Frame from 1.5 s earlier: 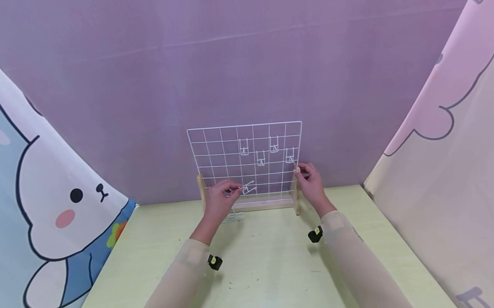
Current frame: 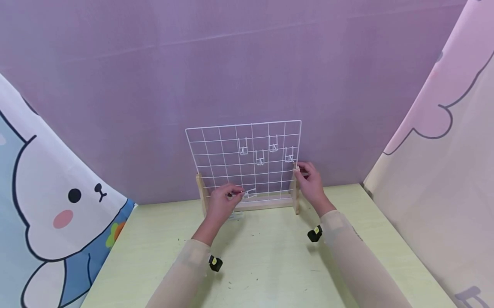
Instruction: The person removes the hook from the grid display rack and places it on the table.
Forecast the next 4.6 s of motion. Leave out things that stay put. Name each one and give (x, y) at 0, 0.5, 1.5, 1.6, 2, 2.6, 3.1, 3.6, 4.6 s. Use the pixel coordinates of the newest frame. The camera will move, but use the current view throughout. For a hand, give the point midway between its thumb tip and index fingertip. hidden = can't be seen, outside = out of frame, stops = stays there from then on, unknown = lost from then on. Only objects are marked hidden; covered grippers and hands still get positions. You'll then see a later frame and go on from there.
white wire hook: (249, 193) (250, 196) (251, 202) (252, 202) (252, 204) (252, 208) (252, 211) stops
left hand: (242, 193) (242, 195) (245, 200) (245, 201) (246, 203) (248, 207) stops

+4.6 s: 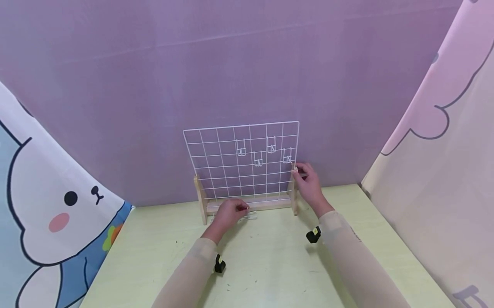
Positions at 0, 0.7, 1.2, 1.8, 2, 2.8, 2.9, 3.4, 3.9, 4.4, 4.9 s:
left hand: (247, 211) (246, 208) (245, 202) (243, 186) (242, 181) (237, 161) (237, 159) (239, 155) stops

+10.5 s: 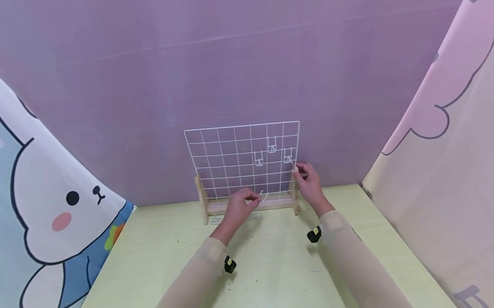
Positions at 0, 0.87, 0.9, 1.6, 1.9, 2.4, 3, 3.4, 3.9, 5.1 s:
white wire hook: (262, 198) (267, 206) (267, 206) (268, 210) (267, 211) stops
left hand: (259, 200) (263, 208) (263, 208) (265, 211) (264, 211) (264, 210) (264, 209) (264, 209) (263, 207) (260, 187)

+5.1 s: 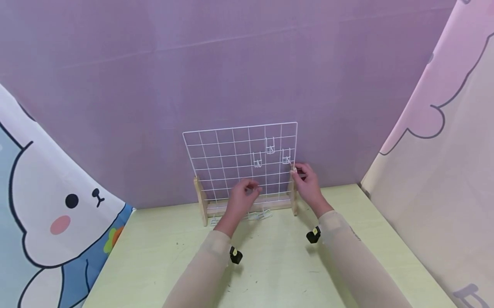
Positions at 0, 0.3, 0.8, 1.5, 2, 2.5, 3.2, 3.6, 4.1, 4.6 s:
left hand: (259, 187) (258, 180) (255, 171) (259, 167) (260, 167) (258, 166) (256, 163) (256, 163) (255, 166) (258, 170)

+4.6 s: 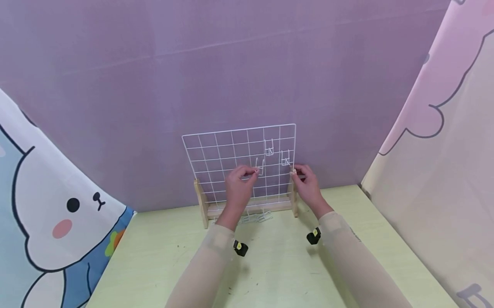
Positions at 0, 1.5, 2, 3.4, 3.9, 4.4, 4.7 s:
white wire hook: (259, 169) (272, 186) (275, 192) (281, 206) (282, 208) stops
left hand: (257, 172) (269, 190) (271, 195) (277, 209) stops

